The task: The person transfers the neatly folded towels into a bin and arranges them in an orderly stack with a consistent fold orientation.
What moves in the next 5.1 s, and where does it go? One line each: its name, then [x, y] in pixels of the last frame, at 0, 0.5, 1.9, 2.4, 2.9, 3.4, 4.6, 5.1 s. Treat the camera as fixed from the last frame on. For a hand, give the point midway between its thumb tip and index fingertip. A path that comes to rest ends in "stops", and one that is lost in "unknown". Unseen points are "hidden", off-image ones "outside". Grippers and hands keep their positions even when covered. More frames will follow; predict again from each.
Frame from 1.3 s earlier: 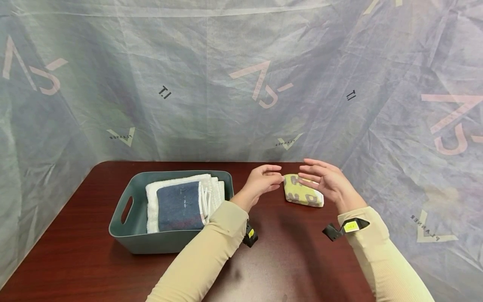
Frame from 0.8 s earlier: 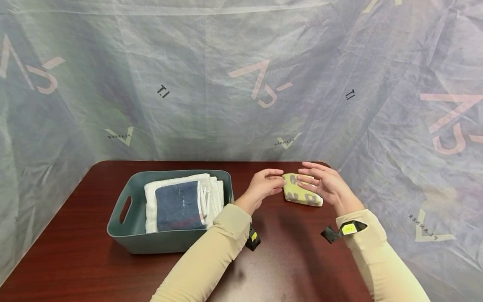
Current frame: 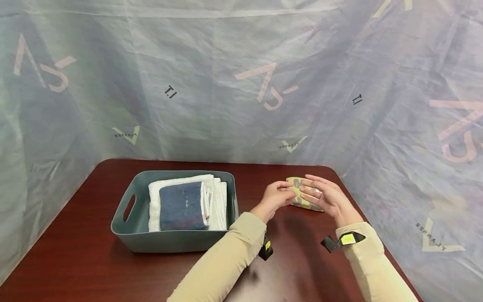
left hand: [296, 189] [297, 191] [289, 193] [285, 191] [289, 191] [287, 189] [290, 198] [291, 196]
right hand: [308, 178] [310, 181] [324, 188] [333, 191] [333, 192] [325, 192] [319, 201] [321, 198]

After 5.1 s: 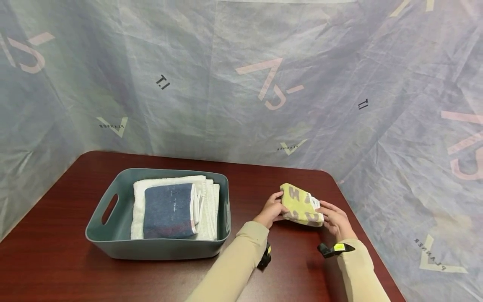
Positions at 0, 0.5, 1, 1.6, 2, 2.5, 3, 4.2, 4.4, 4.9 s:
folded yellow towel with gray letters: [301, 206] [305, 202] [307, 202] [311, 199] [314, 197] [317, 195] [317, 193] [316, 188] [315, 186] [312, 182]
left hand: [288, 202] [291, 199] [292, 197] [295, 194] [297, 192] [300, 189] [299, 186] [296, 180] [295, 177] [290, 173]
right hand: [318, 206] [322, 203] [326, 201] [331, 199] [335, 198] [339, 195] [339, 193] [339, 188] [339, 186] [335, 181]

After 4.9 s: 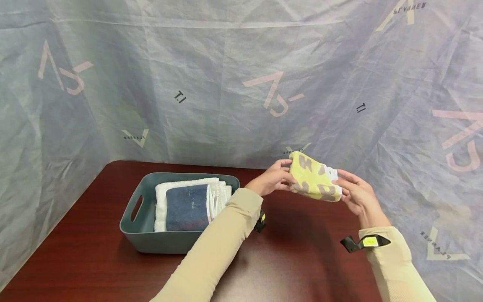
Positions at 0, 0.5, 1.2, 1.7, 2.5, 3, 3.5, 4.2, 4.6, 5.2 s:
folded yellow towel with gray letters: [314, 177] [310, 175] [298, 169] [292, 168] [277, 167] [266, 166] [255, 165] [229, 165] [218, 165] [204, 166]
left hand: [295, 171] [291, 168] [280, 163] [273, 162] [258, 161] [247, 160] [236, 159] [210, 160] [197, 161] [183, 163]
right hand: [336, 176] [331, 173] [321, 168] [314, 167] [299, 165] [289, 164] [278, 164] [253, 163] [241, 162] [226, 160]

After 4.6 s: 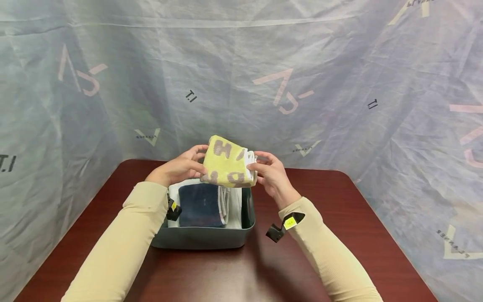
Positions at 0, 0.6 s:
folded yellow towel with gray letters: [229, 163] [216, 164]
left hand: [209, 158] [195, 161]
right hand: [252, 159] [237, 158]

